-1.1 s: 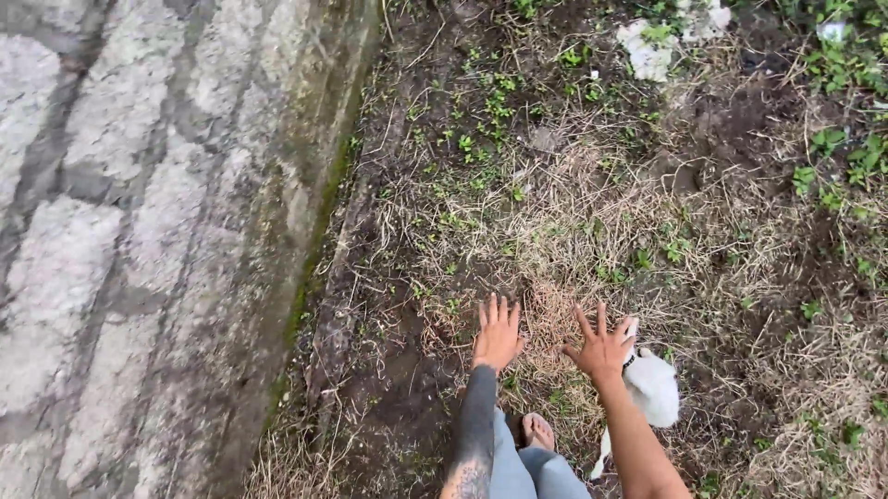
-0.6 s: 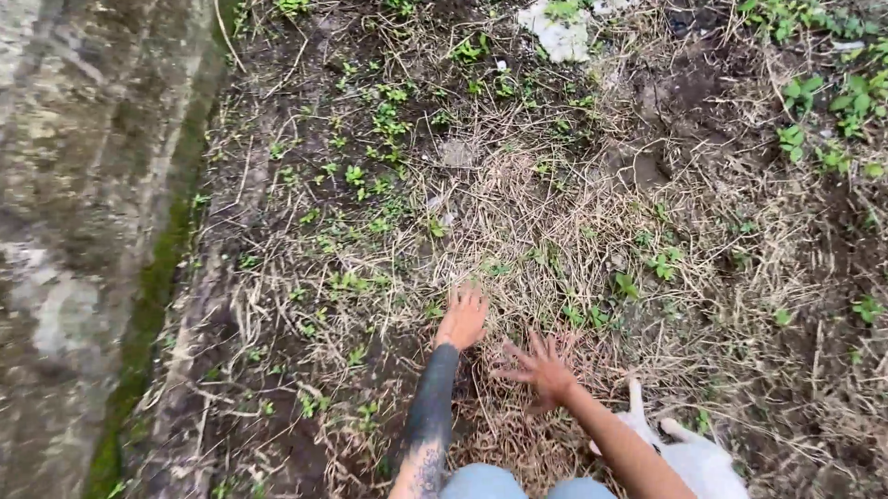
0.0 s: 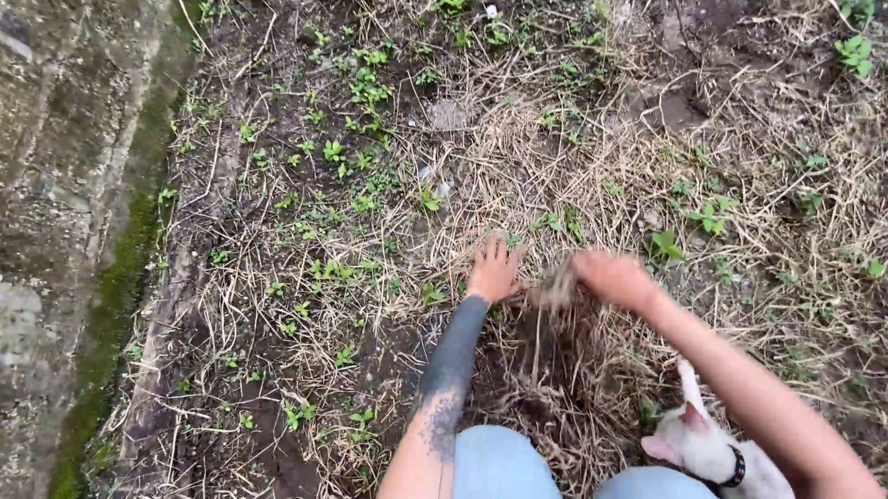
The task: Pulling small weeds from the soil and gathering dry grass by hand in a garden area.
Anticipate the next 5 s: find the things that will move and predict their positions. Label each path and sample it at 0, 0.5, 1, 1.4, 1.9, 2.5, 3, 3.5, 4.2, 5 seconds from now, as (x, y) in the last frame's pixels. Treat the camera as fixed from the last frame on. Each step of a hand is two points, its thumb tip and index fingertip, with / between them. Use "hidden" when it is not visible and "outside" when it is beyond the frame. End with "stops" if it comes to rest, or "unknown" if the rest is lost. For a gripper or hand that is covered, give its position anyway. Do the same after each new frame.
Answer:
bunch of dry grass: (558, 288) (547, 258) (549, 222) (599, 215) (640, 226) (659, 204) (707, 243) (649, 223) (571, 196) (98, 176)
left hand: (526, 283)/(518, 247) (508, 252)/(518, 242) (522, 230)/(508, 188) (510, 233)/(511, 211) (612, 265)/(597, 232) (533, 220)/(543, 197) (654, 295)/(653, 251) (568, 213)/(558, 212) (512, 181)/(513, 183) outside
right hand: (590, 274)/(579, 271) (549, 278)/(575, 231) (588, 230)/(586, 220) (620, 240)/(649, 223) (682, 233)/(693, 236) (704, 234)/(697, 216) (772, 273)/(760, 297) (745, 267)/(745, 250) (646, 228)/(638, 209) (83, 168)/(69, 179)

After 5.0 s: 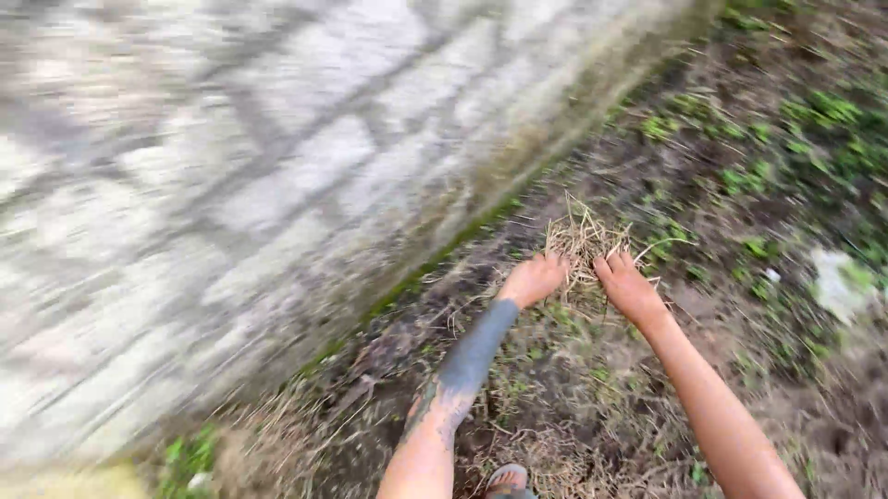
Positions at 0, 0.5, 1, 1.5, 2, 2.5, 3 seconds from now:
bunch of dry grass: (583, 247) (275, 340) (222, 447) (236, 428) (261, 437) (261, 437) hidden
left hand: (557, 264)/(558, 263) (231, 378)/(233, 367) (207, 475)/(206, 471) (202, 459)/(203, 467) (205, 354)/(224, 359) (434, 138)/(462, 195) (705, 156)/(691, 146)
right hand: (612, 274)/(603, 270) (285, 338)/(267, 339) (236, 462)/(229, 446) (228, 442)/(237, 433) (401, 303)/(406, 289) (651, 269)/(653, 247) (687, 186)/(722, 127)

